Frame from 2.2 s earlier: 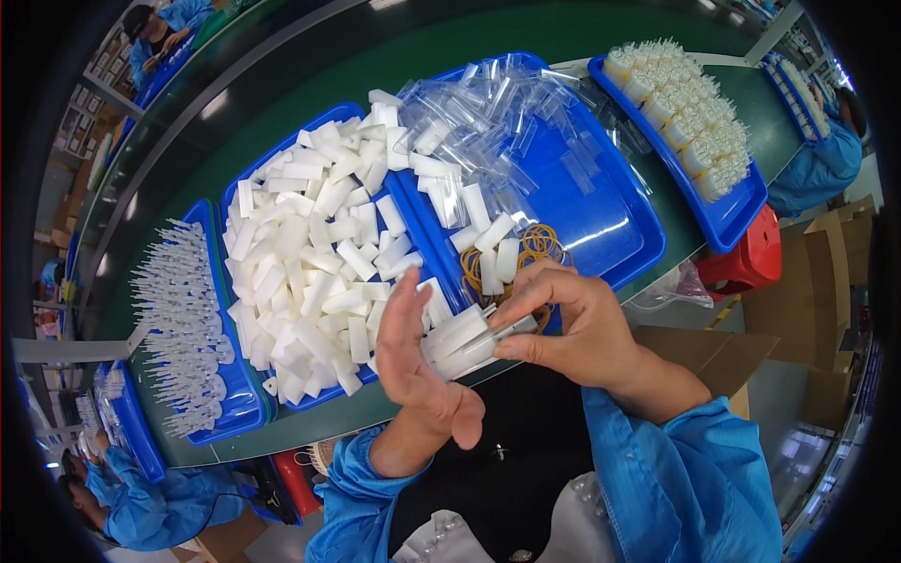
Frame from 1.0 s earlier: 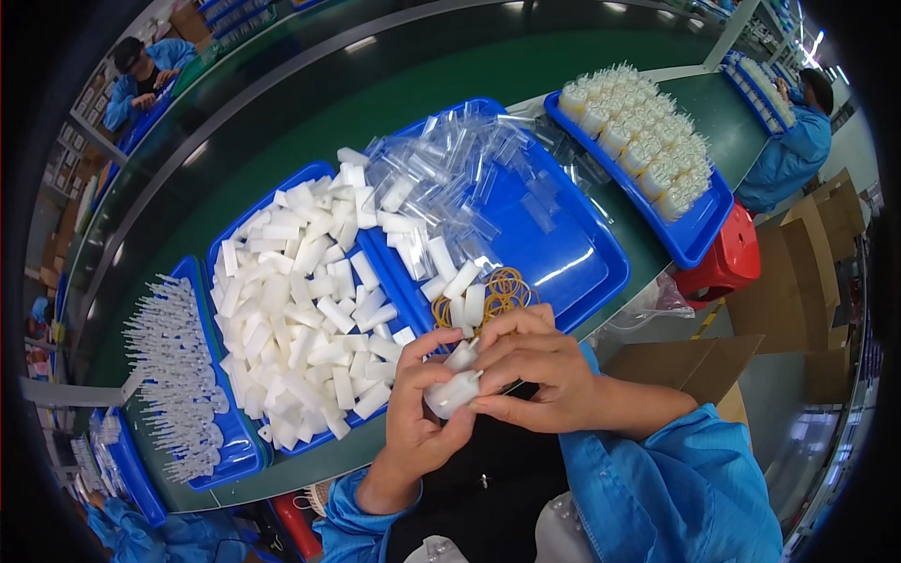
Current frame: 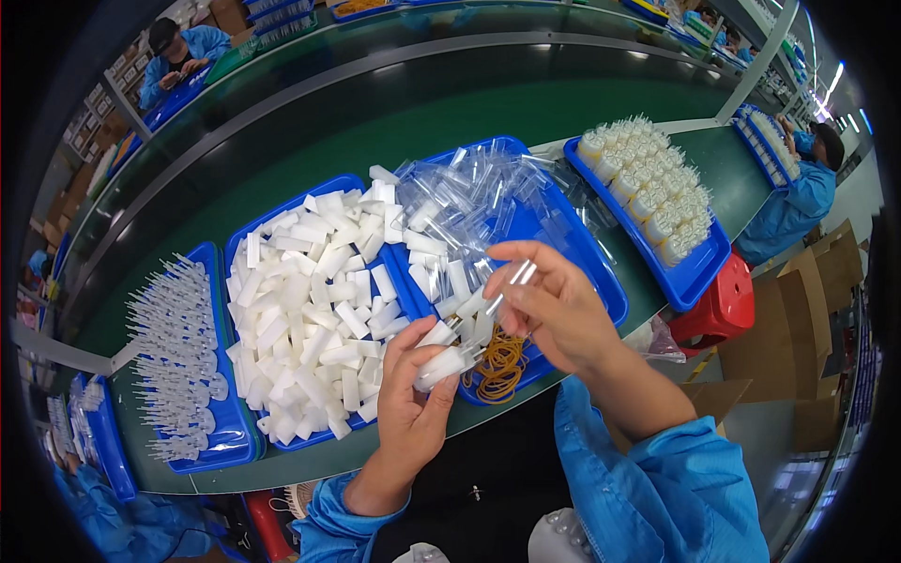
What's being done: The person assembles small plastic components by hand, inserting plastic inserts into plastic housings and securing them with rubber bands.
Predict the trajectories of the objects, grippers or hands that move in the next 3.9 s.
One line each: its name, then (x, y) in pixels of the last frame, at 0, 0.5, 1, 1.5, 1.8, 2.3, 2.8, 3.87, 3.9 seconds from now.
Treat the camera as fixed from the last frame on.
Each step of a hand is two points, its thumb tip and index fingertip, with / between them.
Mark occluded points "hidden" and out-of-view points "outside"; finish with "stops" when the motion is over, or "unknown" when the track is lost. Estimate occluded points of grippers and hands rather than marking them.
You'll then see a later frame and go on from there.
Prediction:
round holder filled with white foam wedges: (445, 359) (448, 364) (438, 357) (435, 358) (441, 358) (455, 362) (455, 369) (471, 376) (469, 376)
clear plastic sleeve: (512, 286) (494, 326) (487, 336) (459, 348) (473, 341) (494, 351) (464, 378) hidden hidden
left hand: (456, 374)/(448, 351) (468, 378)/(457, 356) (454, 365)/(443, 346) (443, 360)/(440, 350) (449, 364)/(440, 350) (462, 369)/(452, 356) (462, 436)/(409, 332) (477, 399)/(465, 357) (474, 397)/(464, 358)
right hand: (506, 292)/(490, 253) (490, 334)/(472, 294) (488, 342)/(474, 313) (480, 353)/(471, 328) (491, 346)/(473, 323) (495, 359)/(491, 334) (493, 373)/(489, 351) (500, 408)/(507, 411) (500, 407)/(507, 411)

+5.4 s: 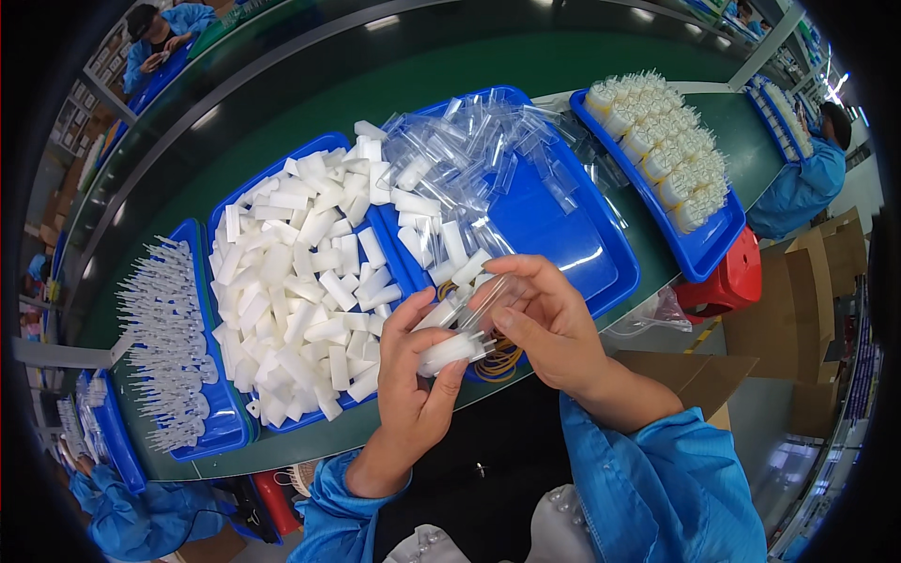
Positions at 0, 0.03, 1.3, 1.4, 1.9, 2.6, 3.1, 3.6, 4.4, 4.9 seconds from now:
round holder filled with white foam wedges: (449, 342) (448, 343) (445, 342) (445, 341) (446, 345) (452, 360) (476, 370) (481, 441) (431, 366) (400, 356)
clear plastic sleeve: (491, 300) (490, 300) (496, 322) (494, 322) (488, 325) (462, 371) hidden hidden hidden hidden
yellow rubber band: hidden hidden hidden hidden hidden hidden hidden hidden (494, 274) (457, 306)
left hand: (463, 359)/(451, 336) (463, 358)/(451, 335) (451, 345)/(448, 330) (450, 343)/(452, 332) (448, 347)/(449, 340) (457, 392)/(410, 322) (488, 423)/(447, 356) (491, 499)/(520, 395) (485, 390)/(460, 350) (457, 374)/(422, 322)
right hand: (498, 317)/(487, 264) (498, 316)/(486, 265) (507, 335)/(494, 301) (505, 335)/(495, 302) (498, 332)/(486, 299) (496, 377)/(491, 343) (497, 392)/(495, 359) (521, 459)/(503, 433) (513, 272)/(518, 264) (479, 310)/(484, 296)

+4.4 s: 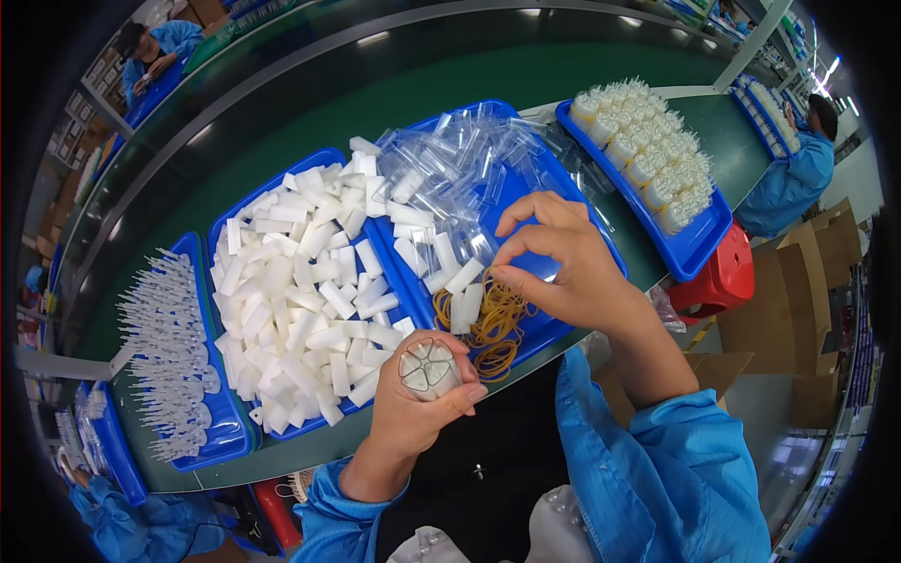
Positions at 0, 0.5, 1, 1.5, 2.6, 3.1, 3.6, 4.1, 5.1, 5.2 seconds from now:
round holder filled with white foam wedges: (429, 369) (400, 359) (450, 385) (420, 378) (492, 386) (514, 404) (737, 214) (705, 185) hidden hidden
yellow rubber band: (487, 279) (453, 310) (459, 348) (466, 389) (487, 404) hidden hidden hidden hidden hidden
left hand: (482, 390)/(456, 352) (454, 375)/(420, 326) (492, 406)/(437, 313) (474, 401)/(388, 277) (471, 385)/(436, 296) (505, 401)/(449, 292) (461, 448)/(465, 383) (338, 460)/(336, 426) (219, 386)/(210, 372) (220, 384)/(213, 373)
right hand: (505, 276)/(510, 268) (473, 312)/(478, 299) (569, 282)/(478, 240) (578, 349)/(540, 322) (486, 428)/(484, 371) (484, 427)/(488, 395) (741, 195)/(741, 192) (713, 160)/(703, 170) (315, 299)/(287, 289) (288, 314)/(260, 309)

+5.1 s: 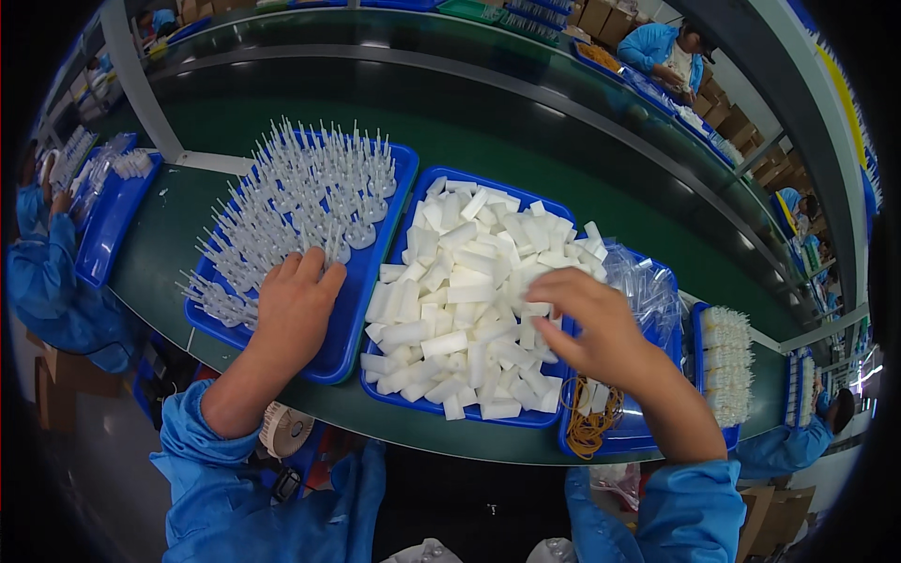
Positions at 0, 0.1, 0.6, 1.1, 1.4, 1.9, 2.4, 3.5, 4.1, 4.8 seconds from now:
translucent round pronged holder: (308, 276) (314, 277) (363, 335) (470, 405) (494, 414) (507, 411) (508, 417) (519, 424) (504, 431) (486, 421)
pair of white foam wedges: hidden hidden hidden (539, 330) (558, 351) (562, 373) (568, 386) (542, 425) (524, 434) (512, 415)
left hand: (326, 293)/(332, 275) (330, 292)/(337, 279) (364, 359)/(349, 343) (462, 433)/(460, 414) (472, 433)/(474, 412) (487, 427)/(481, 401) (490, 429)/(486, 401) (500, 429)/(505, 403) (486, 435)/(480, 413) (462, 434)/(452, 409)
right hand: (542, 323)/(535, 300) (502, 311)/(488, 289) (500, 298)/(491, 283) (553, 345)/(554, 334) (572, 367)/(576, 355) (578, 387)/(581, 377) (588, 397)/(590, 387) (552, 439)/(561, 429) (537, 454)/(541, 428) (538, 301)/(531, 286)

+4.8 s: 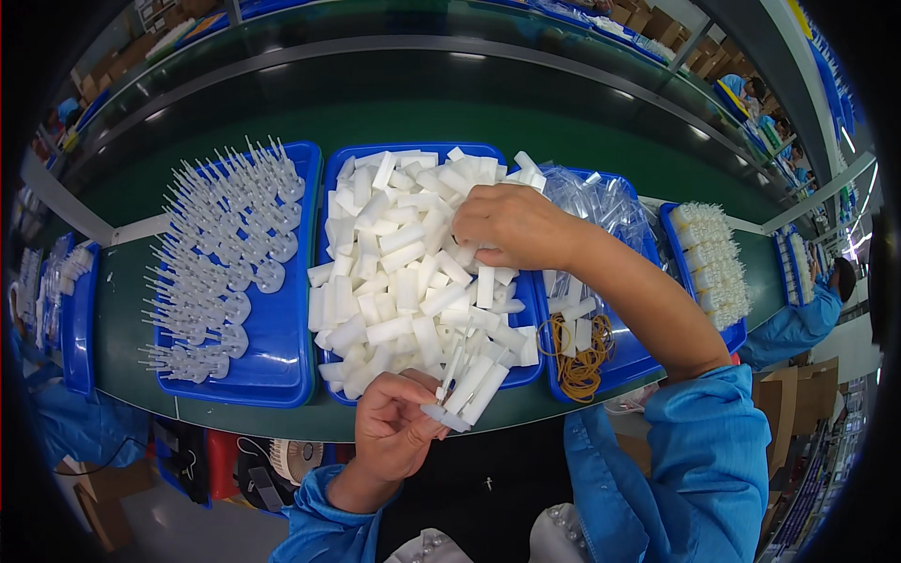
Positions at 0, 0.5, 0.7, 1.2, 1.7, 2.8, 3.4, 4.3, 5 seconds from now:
translucent round pronged holder: (455, 400) (473, 393) (481, 386) (494, 381) (489, 379) (494, 408) (474, 399) (490, 383) (493, 377)
pair of white foam wedges: (480, 386) (497, 375) (503, 369) hidden hidden hidden hidden hidden hidden
pair of white foam wedges: hidden (512, 261) (508, 282) (520, 309) (508, 350) (516, 400) (491, 385) hidden hidden
white foam wedge: hidden hidden hidden hidden hidden hidden hidden (498, 296) (489, 336)
left hand: (433, 421)/(417, 398) (470, 414)/(472, 406) (477, 410)/(491, 400) (495, 403)/(501, 397) (486, 400)/(499, 390) (483, 427)/(484, 411) (465, 426)/(462, 406) (482, 409)/(495, 398) (484, 396)/(496, 390)
right hand: (480, 253)/(468, 240) (521, 263)/(496, 255) (519, 283)/(489, 261) (523, 298)/(490, 281) (528, 333)/(486, 318) (535, 407)/(500, 389) (480, 218)/(471, 219) (506, 295)/(476, 270) (512, 324)/(483, 301)

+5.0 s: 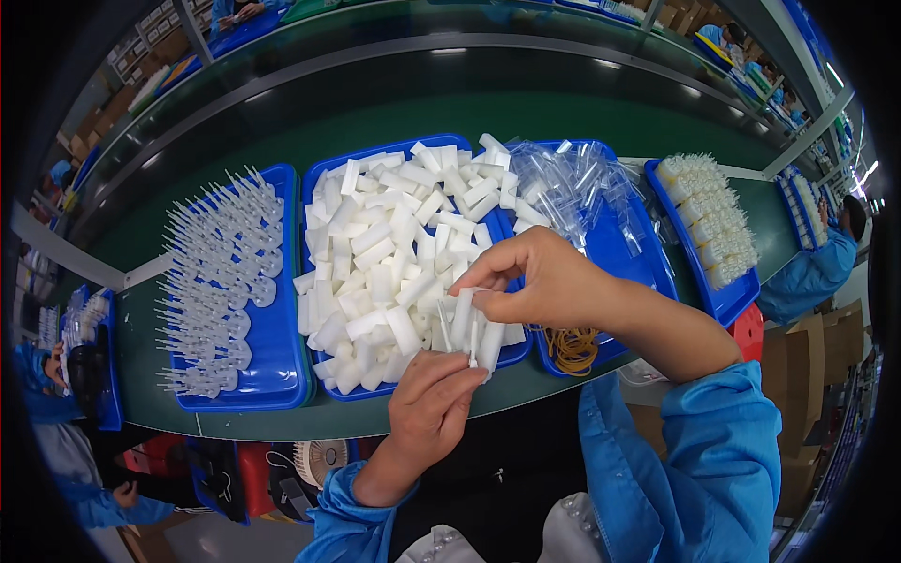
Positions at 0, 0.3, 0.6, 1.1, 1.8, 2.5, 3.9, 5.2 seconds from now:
translucent round pronged holder: (476, 359) (473, 360) (476, 368) (483, 383) (470, 383) (475, 390) (485, 358) (490, 376)
white foam wedge: (463, 318) (467, 324) (479, 347) (484, 371) (472, 373) (472, 379) hidden hidden
white foam wedge: hidden hidden hidden hidden hidden (416, 238) (470, 312) (485, 366)
left hand: (471, 380)/(478, 372) (472, 381)/(477, 373) (474, 387)/(481, 380) (471, 393)/(460, 378) (465, 403)/(455, 391) (467, 410)/(455, 399) (483, 380)/(492, 370) (478, 388)/(464, 377)
right hand: (484, 303)/(453, 285) (489, 306)/(449, 299) (501, 331)/(466, 331) (486, 361)/(472, 356) (418, 228)/(402, 218) (426, 239)/(414, 234) (486, 296)/(474, 290) (486, 343)/(477, 333)

